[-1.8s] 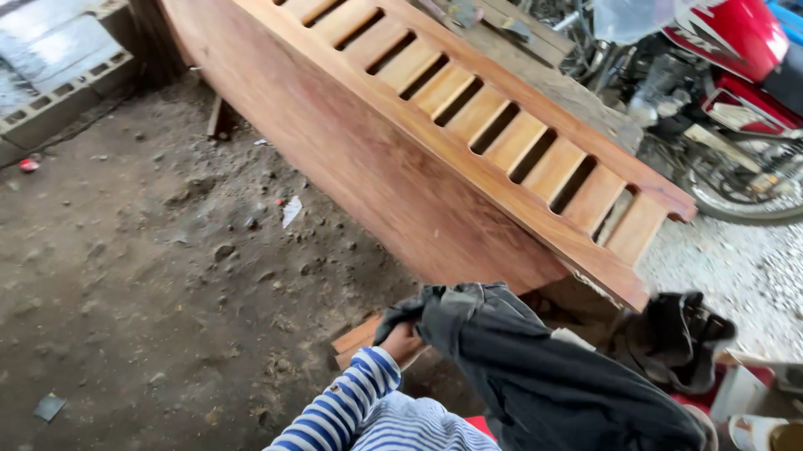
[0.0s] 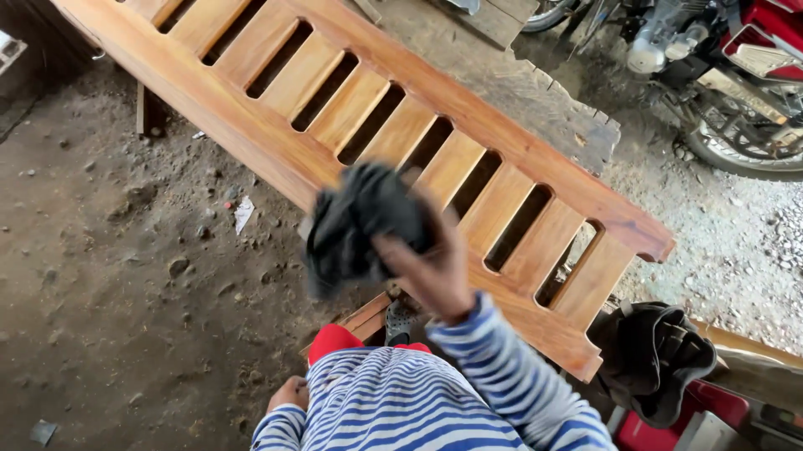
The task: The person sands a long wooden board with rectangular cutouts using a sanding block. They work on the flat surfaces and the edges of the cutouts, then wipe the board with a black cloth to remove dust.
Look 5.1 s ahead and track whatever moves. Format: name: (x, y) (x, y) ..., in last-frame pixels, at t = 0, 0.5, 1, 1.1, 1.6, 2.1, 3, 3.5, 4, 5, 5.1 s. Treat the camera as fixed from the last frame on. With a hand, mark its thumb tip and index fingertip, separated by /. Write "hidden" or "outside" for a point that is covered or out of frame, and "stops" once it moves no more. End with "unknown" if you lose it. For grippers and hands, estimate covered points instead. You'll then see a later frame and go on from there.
black cloth: (364, 228) (553, 169) (723, 133) (776, 84) (525, 348) (343, 284) (381, 337) (53, 116) (368, 203) (152, 11) (298, 184)
left hand: (306, 388)/(308, 385) (301, 370)/(304, 368) (304, 356)/(307, 355) (303, 356)/(306, 355) (341, 338)/(342, 324) (362, 283)/(338, 241) (342, 353)/(335, 357) (41, 343)/(42, 367) (323, 249)/(313, 244) (176, 93)/(191, 96) (233, 249)/(232, 251)
right hand: (389, 243)/(412, 196) (520, 217)/(522, 186) (665, 258)/(707, 201) (705, 244)/(767, 199) (541, 350)/(539, 320) (457, 327)/(455, 267) (508, 281)/(503, 275) (492, 263)/(494, 252) (469, 285)/(472, 270) (451, 221)/(475, 210) (451, 221)/(476, 210)

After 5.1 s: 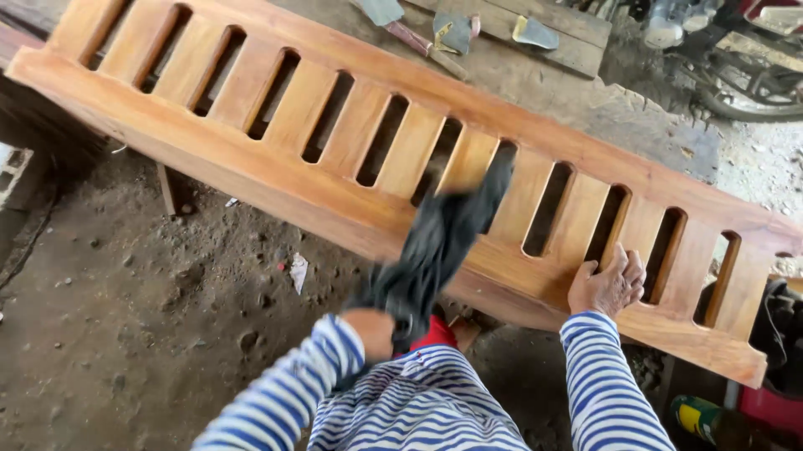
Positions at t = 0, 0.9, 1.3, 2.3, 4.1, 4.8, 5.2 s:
black cloth: (429, 257) (19, 37) (422, 289) (363, 187) outside outside (212, 83)
left hand: (392, 341)/(383, 340) (114, 70)/(100, 36) (389, 328)/(380, 332) (320, 222)/(315, 161) (175, 18)/outside outside (202, 112)/(215, 87)
right hand: (594, 261)/(617, 245) (592, 266)/(618, 246) (572, 249)/(598, 228) (401, 184)/(400, 181) (448, 189)/(467, 174) (448, 190)/(465, 174) (452, 195)/(467, 179)

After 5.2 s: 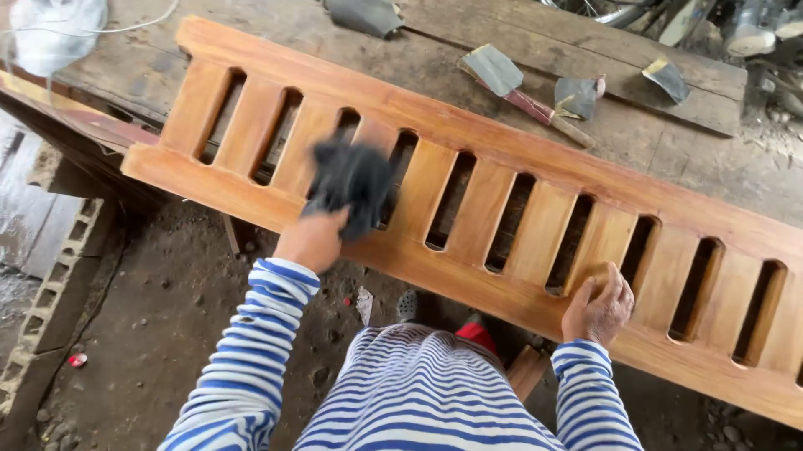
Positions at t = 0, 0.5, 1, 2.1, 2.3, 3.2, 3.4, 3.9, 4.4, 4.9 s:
black cloth: (349, 185) (245, 222) (212, 119) (297, 233) (366, 284) (538, 314) (479, 291) (181, 172) (244, 197) (273, 61)
left hand: (341, 218)/(349, 188) (246, 222)/(233, 202) (335, 156)/(320, 141) (270, 280)/(279, 257) (358, 304)/(365, 272) (559, 349)/(590, 311) (491, 321)/(511, 280) (191, 179)/(156, 147) (236, 193)/(218, 163) (276, 56)/(232, 1)
right hand: (592, 283)/(612, 268) (594, 283)/(616, 268) (588, 338)/(598, 321) (641, 384)/(644, 375) (644, 383)/(646, 375) (623, 377)/(629, 364) (580, 344)/(587, 328) (544, 320)/(550, 308) (535, 305)/(546, 290) (531, 298)/(541, 286)

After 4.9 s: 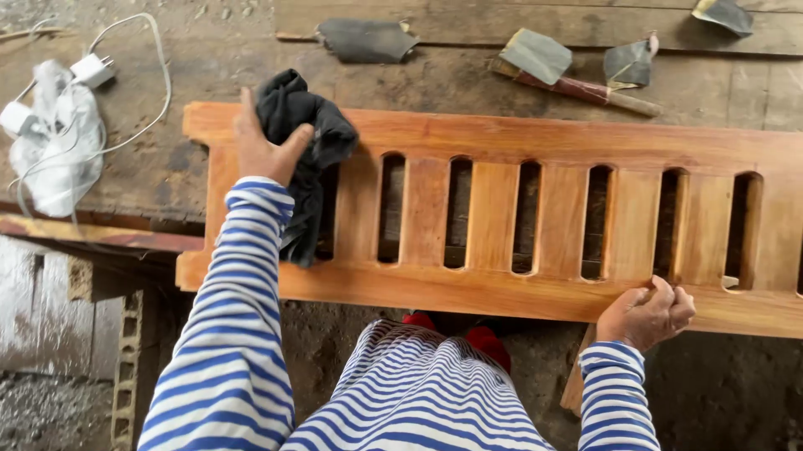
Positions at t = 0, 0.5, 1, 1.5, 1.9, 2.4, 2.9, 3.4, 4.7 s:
black cloth: (305, 138) (460, 141) (574, 156) (252, 118) (248, 148) (433, 230) (717, 370) outside outside
left hand: (307, 132)/(245, 90) (477, 153)/(467, 96) (575, 185)/(582, 120) (254, 141)/(202, 96) (252, 156)/(193, 142) (447, 249)/(399, 217) (724, 398)/(676, 338) (731, 365)/(716, 347) (694, 264)/(703, 226)
right hand: (647, 298)/(654, 281) (647, 297)/(654, 278) (647, 298)/(656, 283) (650, 295)/(655, 280) (648, 293)/(654, 277) (631, 297)/(656, 279) (743, 419)/(758, 387) outside outside

